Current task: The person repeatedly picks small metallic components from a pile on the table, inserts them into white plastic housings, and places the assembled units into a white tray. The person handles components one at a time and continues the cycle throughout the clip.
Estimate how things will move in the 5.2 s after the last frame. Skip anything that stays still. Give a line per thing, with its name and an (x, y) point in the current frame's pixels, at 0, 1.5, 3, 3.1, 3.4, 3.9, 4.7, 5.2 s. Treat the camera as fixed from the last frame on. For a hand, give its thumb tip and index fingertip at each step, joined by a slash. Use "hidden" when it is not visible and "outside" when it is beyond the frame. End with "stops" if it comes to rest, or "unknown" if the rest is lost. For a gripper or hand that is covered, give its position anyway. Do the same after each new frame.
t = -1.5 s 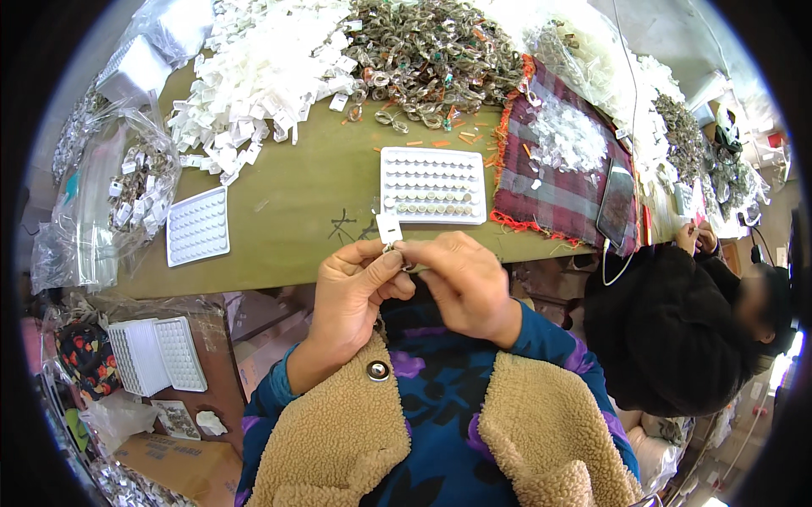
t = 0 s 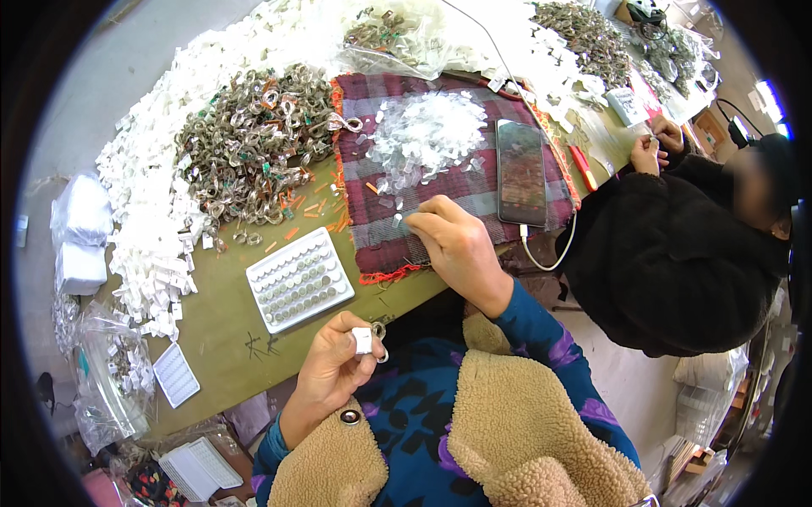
white plastic housing: (362, 340) (330, 359) hidden hidden hidden hidden hidden hidden
wire coil with green circuit board: hidden hidden hidden hidden hidden (223, 120) (207, 284) (213, 344)
small clear plastic tab: (398, 219) (338, 352) hidden hidden hidden hidden hidden hidden
left hand: (343, 335)/(362, 328) (317, 359)/(328, 345) (268, 357)/(284, 362) (267, 357)/(283, 363) (268, 354)/(281, 360) (234, 354)/(251, 363) (191, 317)/(192, 301) (203, 340)/(211, 345)
right hand: (420, 228)/(412, 222) (348, 353)/(343, 348) (274, 107)/(267, 101) (272, 112)/(266, 105) (265, 106)/(253, 103) (225, 131)/(228, 124) (191, 273)/(188, 276) (223, 344)/(206, 334)

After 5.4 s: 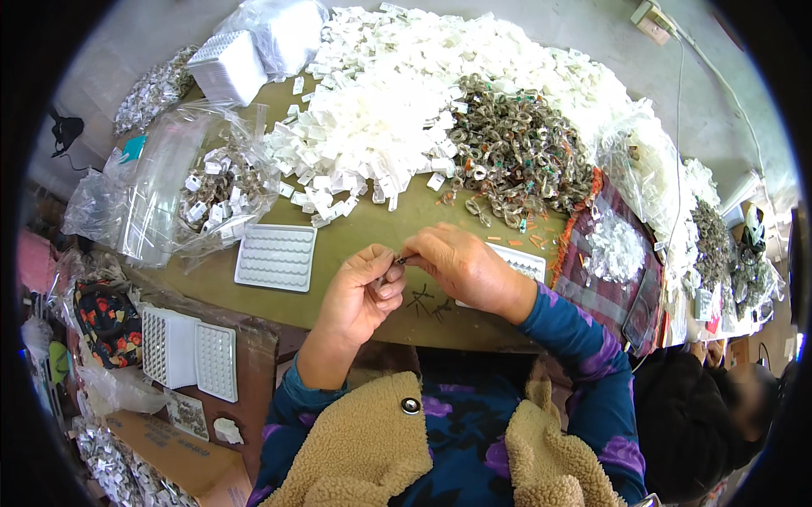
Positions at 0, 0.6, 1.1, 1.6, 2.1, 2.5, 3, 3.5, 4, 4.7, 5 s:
white hinged plastic housing: hidden (359, 203) (387, 230) (385, 225) (406, 217) (410, 216) (373, 216) (373, 217) (400, 238) stops
white housing with green insert: hidden hidden hidden hidden hidden hidden (391, 262) (348, 235) (363, 253) (387, 281) (398, 290)
wire coil with green circuit board: (400, 261) (437, 262) (440, 252) (428, 265) (424, 243) (429, 243) (431, 275) (421, 270) (431, 268) (410, 263) (425, 259)
left hand: (383, 250)/(385, 262) (355, 224)/(351, 224) (380, 257)/(373, 248) (376, 236)/(368, 229) (391, 233)/(385, 219) (394, 234)/(393, 215) (372, 232)/(379, 226) (366, 227)/(362, 207) (439, 281)/(424, 263) (416, 276)/(404, 253) (422, 280)/(415, 257)
right hand: (415, 262)/(411, 250) (435, 249)/(437, 241) (439, 226)/(442, 225) (425, 236)/(427, 236) (421, 204)/(419, 205) (430, 204)/(423, 208) (422, 235)/(420, 235) (427, 229)/(420, 233) (433, 233)/(430, 236) (444, 259)/(435, 262) (430, 272)/(428, 272)

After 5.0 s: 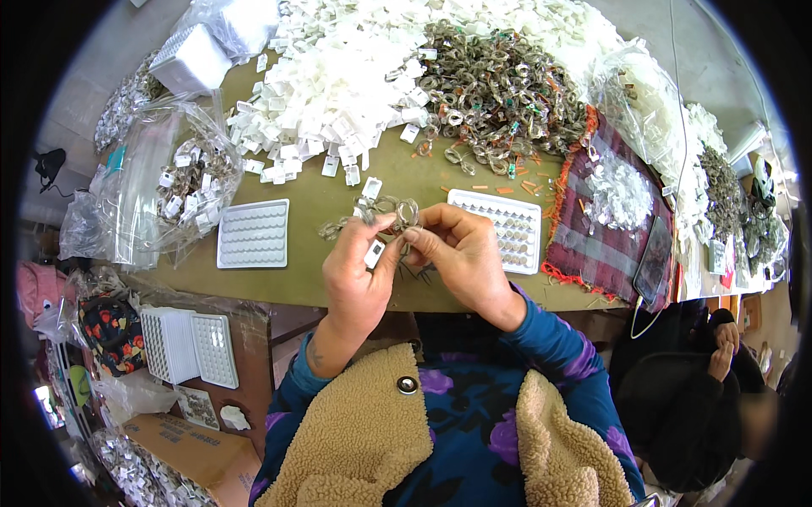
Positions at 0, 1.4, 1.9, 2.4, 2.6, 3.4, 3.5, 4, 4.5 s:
white housing with green insert: (374, 253) hidden (363, 268) (366, 273) (367, 275) (365, 268) (365, 268) (365, 265) (393, 252)
wire coil with green circuit board: (401, 217) (430, 247) (430, 247) (439, 258) (434, 256) (409, 257) (408, 258) (405, 252) (403, 244)
tangled silver wire coil: hidden hidden hidden hidden hidden (444, 243) (443, 246) (451, 238) (464, 212)
left hand: (401, 240)/(389, 216) (402, 265)/(409, 243) (404, 261)/(396, 240) (411, 280)/(408, 261) (408, 276)/(399, 257) (406, 277)/(403, 242) (409, 278)/(406, 243) (403, 268)/(399, 234) (417, 252)/(409, 227)
right hand: (407, 230)/(407, 230) (416, 260)/(416, 245) (406, 263)/(410, 250) (415, 280)/(414, 270) (418, 277)/(412, 266) (418, 249)/(416, 248) (418, 255)/(418, 249) (423, 245)/(420, 242) (451, 218)/(438, 196)

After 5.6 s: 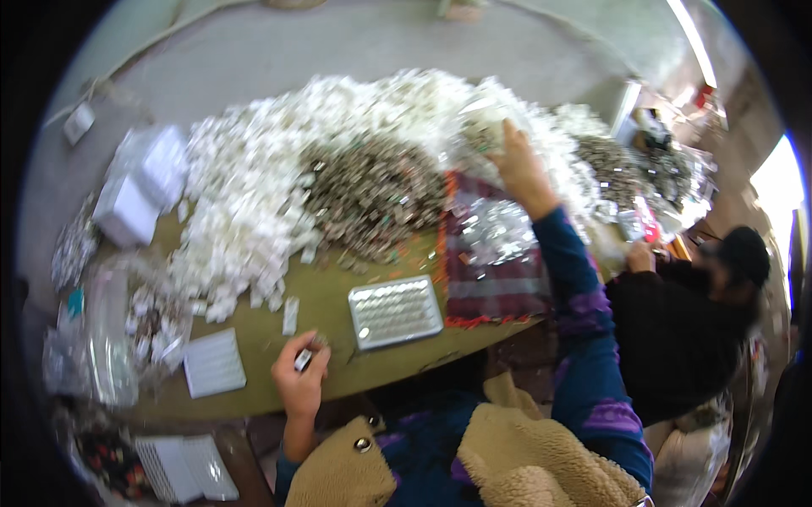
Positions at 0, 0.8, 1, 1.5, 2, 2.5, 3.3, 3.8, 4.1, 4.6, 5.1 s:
white hinged plastic housing: (291, 316) (291, 316) (291, 316) (291, 316) (291, 316) (293, 305) (357, 342) (371, 349) (375, 360) (359, 353) (365, 355)
white housing with green insert: (303, 360) (329, 376) (328, 378) (340, 373) hidden hidden hidden hidden (359, 378) (351, 375) (351, 373)
wire coil with green circuit board: (318, 342) (347, 356) (345, 356) (359, 341) (383, 355) (385, 351) (383, 372) (395, 364) (401, 360) (375, 359) (378, 362)
left hand: (324, 352)/(316, 338) (341, 373)/(341, 346) (346, 370)/(336, 350) (362, 364)/(356, 350) (354, 365)/(350, 357) (300, 310)/(289, 304) (348, 357)/(344, 342) (370, 349)/(369, 333) (378, 373)/(372, 357) (365, 370)/(364, 355) (365, 369)/(367, 356)
right hand: (489, 151)/(498, 135) (361, 374)/(346, 362) (361, 372)/(344, 359) (363, 339)/(356, 336) (389, 321)/(380, 319) (387, 342)/(385, 347) (388, 376)/(386, 371) (411, 358)/(407, 357) (405, 362)/(401, 357) (382, 365)/(382, 361) (394, 377)/(383, 366)

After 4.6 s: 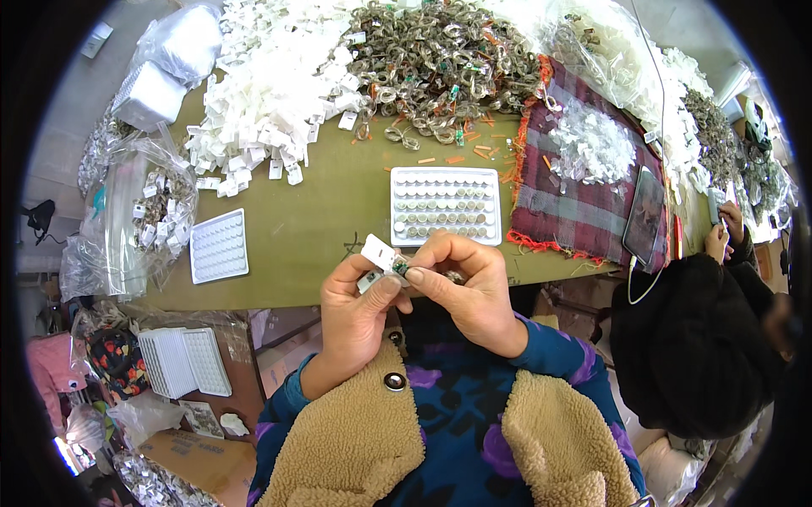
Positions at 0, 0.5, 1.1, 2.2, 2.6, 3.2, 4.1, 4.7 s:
white hinged plastic housing: (383, 256) (394, 258) (391, 277) (388, 276) (388, 280) (428, 277) (442, 252) (439, 255)
white housing with green insert: (368, 281) (371, 277) hidden hidden hidden (396, 301) (410, 271) (411, 274)
wire coil with green circuit board: (403, 267) (408, 271) (428, 285) (424, 291) (446, 288) (436, 303) (466, 284) hidden
silver button battery: hidden hidden hidden hidden hidden hidden (487, 222) (445, 272)
left hand: (388, 279)/(392, 257) (390, 276)/(397, 259) (409, 288)/(387, 268) (400, 281)/(382, 272) (395, 286)/(386, 280) (420, 298)/(425, 283) (429, 275)/(434, 264) (427, 276)/(434, 259)
right hand: (411, 278)/(412, 272) (424, 295)/(413, 279) (434, 288)/(430, 279) (426, 293)/(428, 286) (422, 297)/(424, 296) (436, 295)/(446, 291) (493, 239)/(490, 214) (463, 280)/(461, 266)

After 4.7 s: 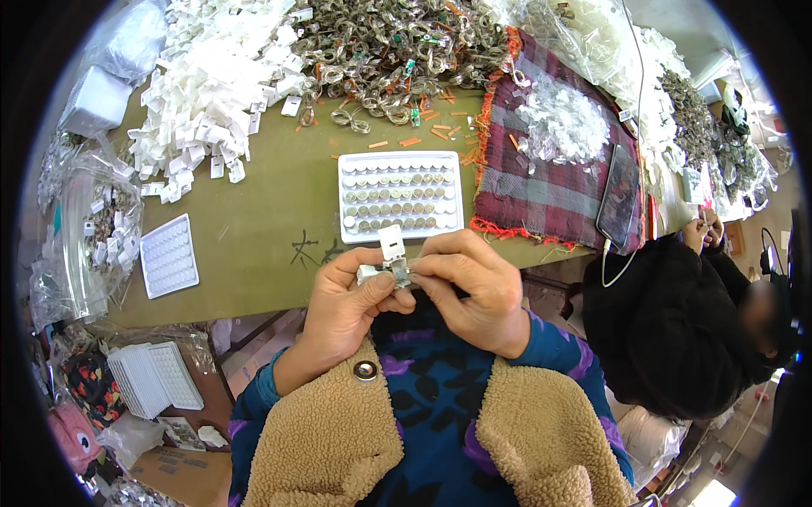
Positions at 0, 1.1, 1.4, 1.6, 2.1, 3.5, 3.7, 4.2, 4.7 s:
white hinged plastic housing: (395, 255) (391, 266) (396, 253) (393, 251) (372, 264) (403, 282) (406, 279) stops
white housing with green insert: (367, 273) (362, 277) (367, 267) (364, 275) (349, 292) (379, 276) (382, 273) (381, 279) (376, 278)
wire coil with green circuit board: hidden (422, 295) (429, 275) hidden hidden (433, 294) (437, 283) (436, 292) (432, 297)
silver button battery: hidden (445, 170) (444, 219) (394, 264) hidden hidden hidden hidden hidden
small clear plastic tab: hidden hidden hidden hidden hidden hidden (519, 166) (511, 158) (407, 270)
left hand: (384, 274)/(391, 255) (392, 279)/(398, 267) (384, 268)/(396, 249) (385, 274)/(394, 259) (372, 283)/(378, 272) (386, 269)/(402, 270) (392, 268)/(406, 266) (393, 278)/(406, 270) (388, 276)/(407, 259)
right hand: (424, 277)/(420, 263) (458, 191)/(450, 173) (450, 224)/(454, 212) (405, 274)/(406, 257) (381, 313)/(376, 281) (545, 189)/(547, 184) (527, 175)/(530, 169) (514, 166)/(518, 160) (442, 285)/(419, 261)

